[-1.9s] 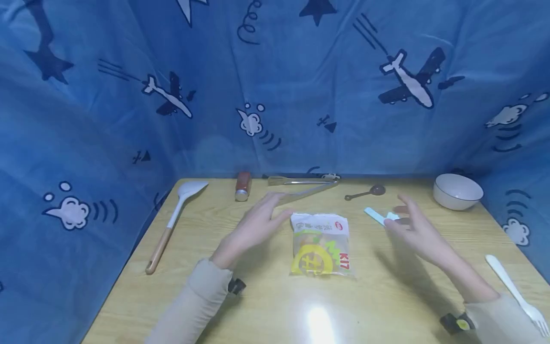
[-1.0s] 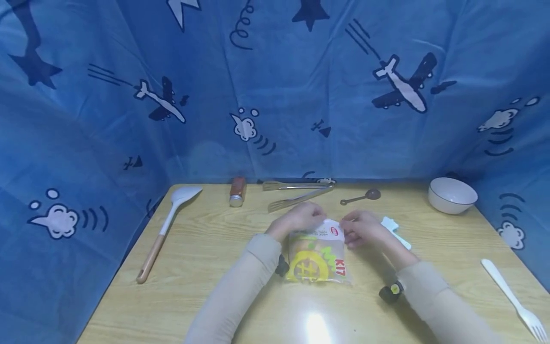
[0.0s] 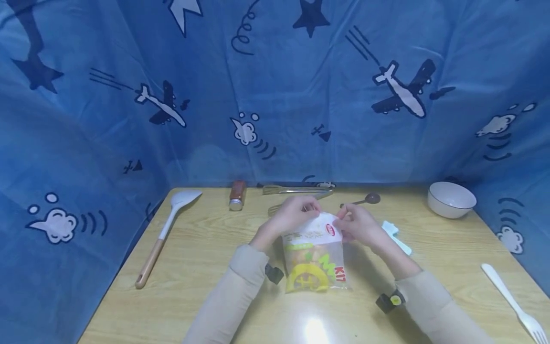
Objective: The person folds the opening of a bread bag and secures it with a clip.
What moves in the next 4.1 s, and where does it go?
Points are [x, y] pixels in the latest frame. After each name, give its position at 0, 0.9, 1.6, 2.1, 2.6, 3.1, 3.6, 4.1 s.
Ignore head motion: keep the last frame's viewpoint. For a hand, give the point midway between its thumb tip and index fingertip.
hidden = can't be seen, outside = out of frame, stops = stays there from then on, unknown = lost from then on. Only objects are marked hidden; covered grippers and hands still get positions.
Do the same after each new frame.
clear printed bread bag: [315, 254] [326, 228] [329, 228] [326, 226] [325, 230] [324, 231] [327, 230] [329, 228]
left hand: [318, 210] [317, 197] [323, 201] [323, 201] [320, 205] [321, 203] [321, 200] [322, 195]
right hand: [332, 219] [335, 201] [335, 203] [337, 204] [335, 206] [326, 204] [332, 203] [335, 200]

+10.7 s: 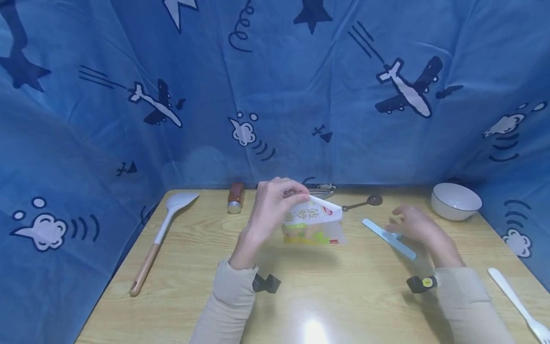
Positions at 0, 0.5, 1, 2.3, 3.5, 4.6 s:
clear printed bread bag: [313, 224] [313, 225] [313, 226] [318, 240] [319, 247] [321, 241]
light blue bag clip: [389, 238] [394, 236] [382, 203] [346, 216] [337, 223] [334, 214]
left hand: [307, 195] [308, 197] [309, 197] [319, 199] stops
right hand: [384, 218] [386, 227] [377, 196] [346, 213] [340, 217] [334, 208]

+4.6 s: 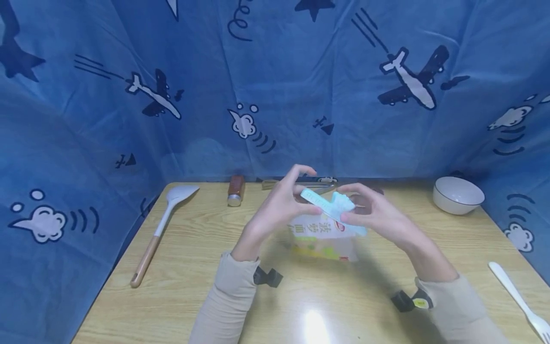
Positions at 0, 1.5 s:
clear printed bread bag: [321, 235] [326, 221]
light blue bag clip: [335, 209] [344, 184]
left hand: [317, 191] [302, 200]
right hand: [335, 202] [346, 194]

